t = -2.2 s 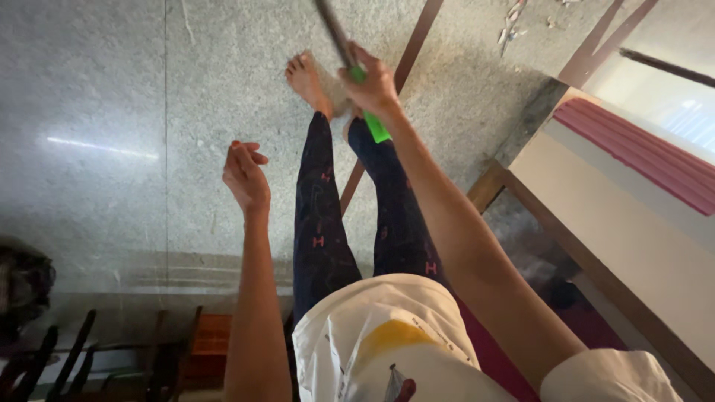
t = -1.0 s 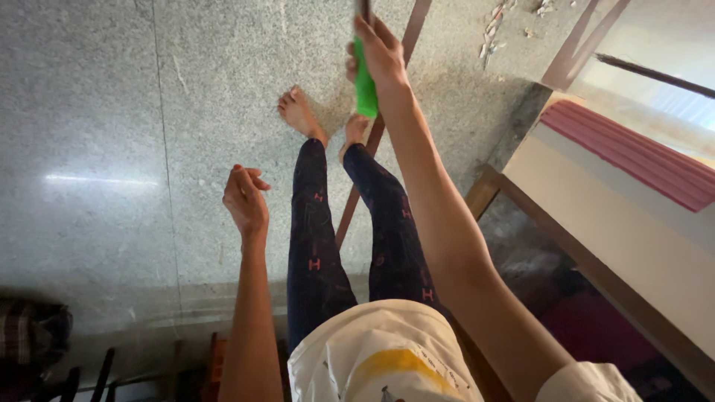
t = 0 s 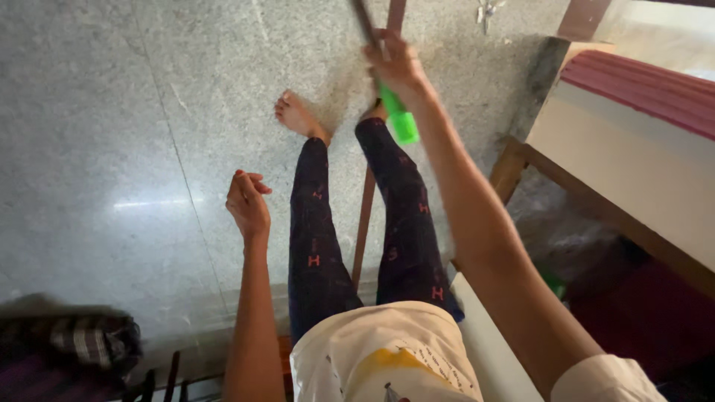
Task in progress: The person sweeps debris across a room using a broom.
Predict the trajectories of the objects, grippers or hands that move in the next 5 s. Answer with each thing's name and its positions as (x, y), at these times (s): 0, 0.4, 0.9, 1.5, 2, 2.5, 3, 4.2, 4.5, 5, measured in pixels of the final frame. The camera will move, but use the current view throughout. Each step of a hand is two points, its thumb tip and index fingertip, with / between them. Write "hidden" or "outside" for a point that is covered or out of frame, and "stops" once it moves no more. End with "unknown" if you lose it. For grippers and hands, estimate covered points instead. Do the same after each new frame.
grass broom with green handle: (371, 39) (519, 26) (372, 71) (536, 49) (454, 85) (466, 69) (607, 72) (659, 60) (544, 137) (608, 65)
left hand: (239, 175)/(259, 181) (299, 151)/(314, 159) (395, 100)/(396, 113) (427, 102)/(423, 120) (445, 113)/(440, 130) (448, 107)/(444, 123) (465, 108)/(457, 125) (528, 32)/(508, 58) (526, 17)/(506, 47) outside/(488, 30)
right hand: (364, 52)/(372, 34) (506, 35)/(510, 33) (413, 163)/(425, 143) (532, 60)/(527, 59) (470, 196)/(481, 175) (476, 139)/(475, 120) (592, 106)/(606, 74) (637, 103)/(658, 76) (563, 203)/(558, 179) (599, 125)/(602, 110)

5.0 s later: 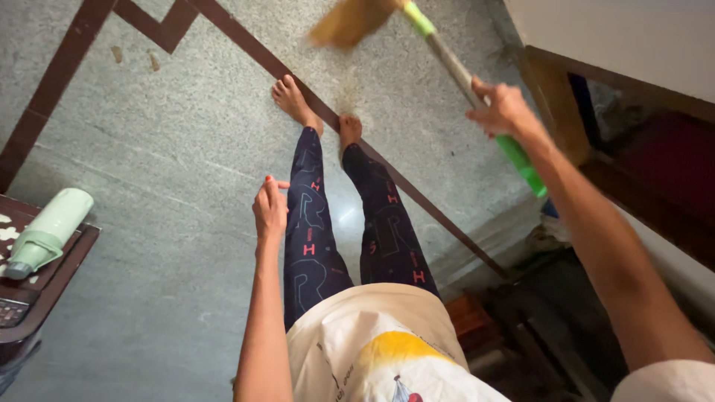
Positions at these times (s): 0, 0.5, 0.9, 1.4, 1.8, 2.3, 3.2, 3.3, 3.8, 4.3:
grass broom with green handle: (440, 51) (535, 104) (455, 107) (440, 131) (447, 138) (445, 197) (394, 92) (401, 96) (398, 200) (437, 117)
left hand: (269, 177)/(287, 187) (272, 162)/(288, 170) (275, 157)/(288, 164) (265, 155)/(280, 165) (269, 154)/(283, 164) (276, 144)/(291, 156) (271, 138)/(285, 151) (271, 134)/(285, 148) (276, 132)/(290, 144) (274, 135)/(287, 150)
right hand: (471, 116)/(475, 85) (500, 44)/(513, 6) (483, 197)/(489, 150) (460, 198)/(473, 171) (468, 241)/(487, 206) (476, 275)/(461, 272) (387, 131)/(380, 128) (389, 163)/(383, 157) (414, 212)/(404, 220) (410, 166)/(424, 152)

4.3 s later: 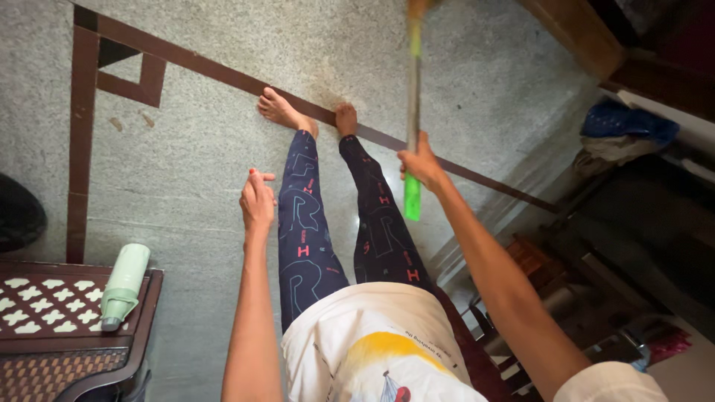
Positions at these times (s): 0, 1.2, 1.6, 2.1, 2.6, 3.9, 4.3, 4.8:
grass broom with green handle: (413, 95) (365, 58) (320, 147) (365, 5) (285, 148) (235, 217) (195, 63) (161, 269)
left hand: (254, 172)/(273, 178) (238, 180)/(263, 183) (231, 173)/(261, 167) (257, 166)/(286, 160) (263, 172)/(288, 163) (204, 239)/(228, 226) (197, 232)/(223, 220) (190, 251)/(213, 238)
right hand: (399, 153)/(411, 133) (367, 132)/(373, 142) (405, 213)/(408, 203) (442, 113)/(440, 64) (358, 139)/(333, 124) (295, 218)/(289, 205) (285, 144)/(282, 104) (245, 272)/(217, 249)

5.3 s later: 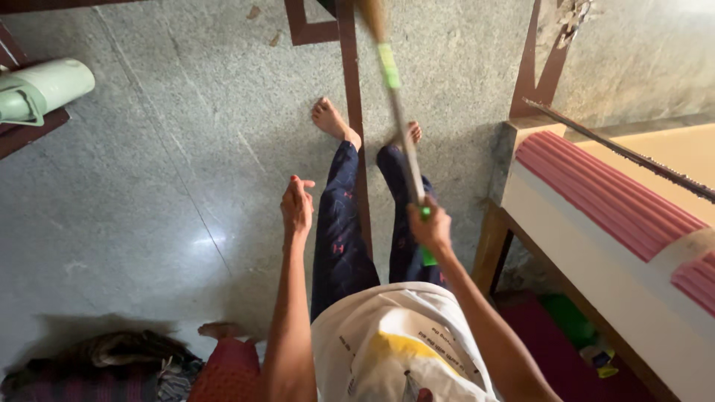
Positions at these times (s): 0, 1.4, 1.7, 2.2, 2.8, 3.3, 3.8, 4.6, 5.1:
grass broom with green handle: (399, 117) (438, 71) (326, 43) (336, 19) outside outside outside outside outside
left hand: (296, 178)/(311, 186) (283, 155)/(304, 165) (280, 147)/(301, 157) (285, 107)/(305, 119) (280, 79)/(301, 98) outside/(208, 15) (153, 2)/(184, 25) outside/(171, 14) outside/(167, 16)
right hand: (408, 205)/(417, 196) (411, 155)/(418, 147) (349, 144)/(357, 119) (365, 125)/(372, 113) (349, 111)/(368, 84) (232, 18)/(249, 8) outside outside outside

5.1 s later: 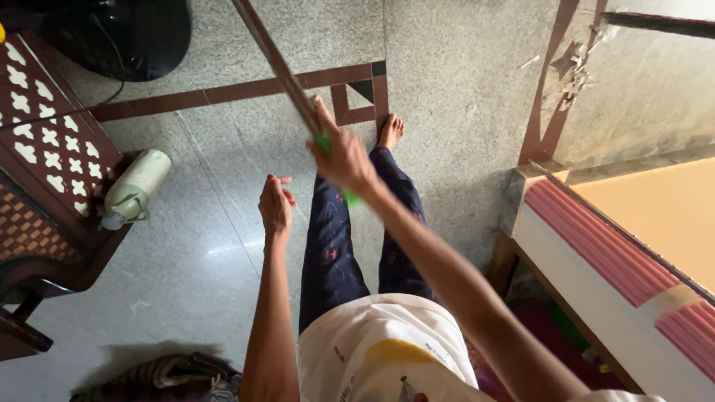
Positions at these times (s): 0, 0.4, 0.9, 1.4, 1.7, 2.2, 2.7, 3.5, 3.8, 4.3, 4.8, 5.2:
grass broom with green handle: (288, 80) (347, 84) (302, 82) (419, 70) (417, 80) (403, 69) (425, 67) (421, 87) (319, 128) (382, 104) (498, 108) (541, 75)
left hand: (272, 177)/(289, 180) (266, 173)/(284, 175) (271, 166)/(291, 173) (275, 167)/(294, 177) (275, 162)/(294, 172) (267, 174)/(286, 182) (260, 166)/(280, 175) (265, 169)/(284, 177) (272, 171)/(287, 180) (280, 165)/(296, 171) (303, 177)/(316, 183) (367, 178)/(376, 184)
right hand: (312, 143)/(320, 114) (336, 137)/(345, 124) (325, 144)/(332, 126) (406, 92)/(402, 96) (399, 111)/(404, 104) (403, 50)/(393, 71) (439, 17)/(434, 28) (426, 94)/(398, 98) (326, 210)/(344, 187) (381, 159)/(393, 146) (464, 147)/(475, 141) (523, 99)/(519, 101)

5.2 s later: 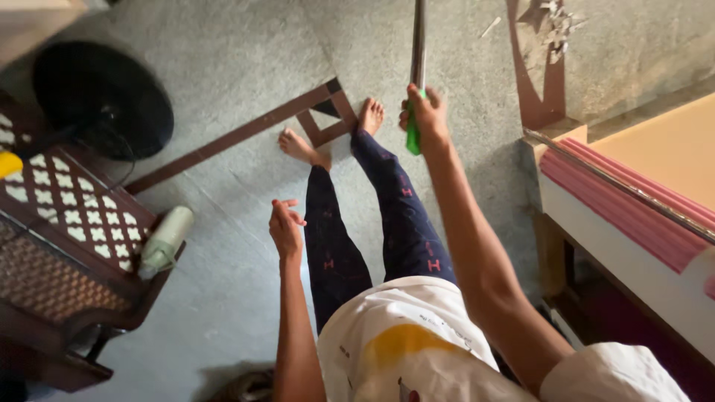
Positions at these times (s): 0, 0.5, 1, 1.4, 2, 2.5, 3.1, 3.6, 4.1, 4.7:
grass broom with green handle: (418, 61) (371, 112) (297, 188) (430, 129) (353, 196) (348, 206) (495, 188) (338, 257) (522, 194) (503, 260)
left hand: (276, 202)/(296, 203) (303, 207)/(323, 207) (284, 288)/(298, 281) (302, 293)/(315, 286) (306, 272)/(317, 269) (297, 285)/(308, 281) (312, 260)/(321, 257) (308, 271)/(318, 266) (362, 272)/(363, 268) (376, 284)/(377, 280)
right hand: (407, 90)/(411, 91) (376, 240)/(393, 202) (345, 225)/(350, 221) (441, 205)/(450, 200) (396, 276)/(407, 256) (396, 259)/(401, 252) (474, 286)/(491, 268) (389, 277)/(389, 271) (532, 258)/(537, 255) (523, 330)/(527, 316)

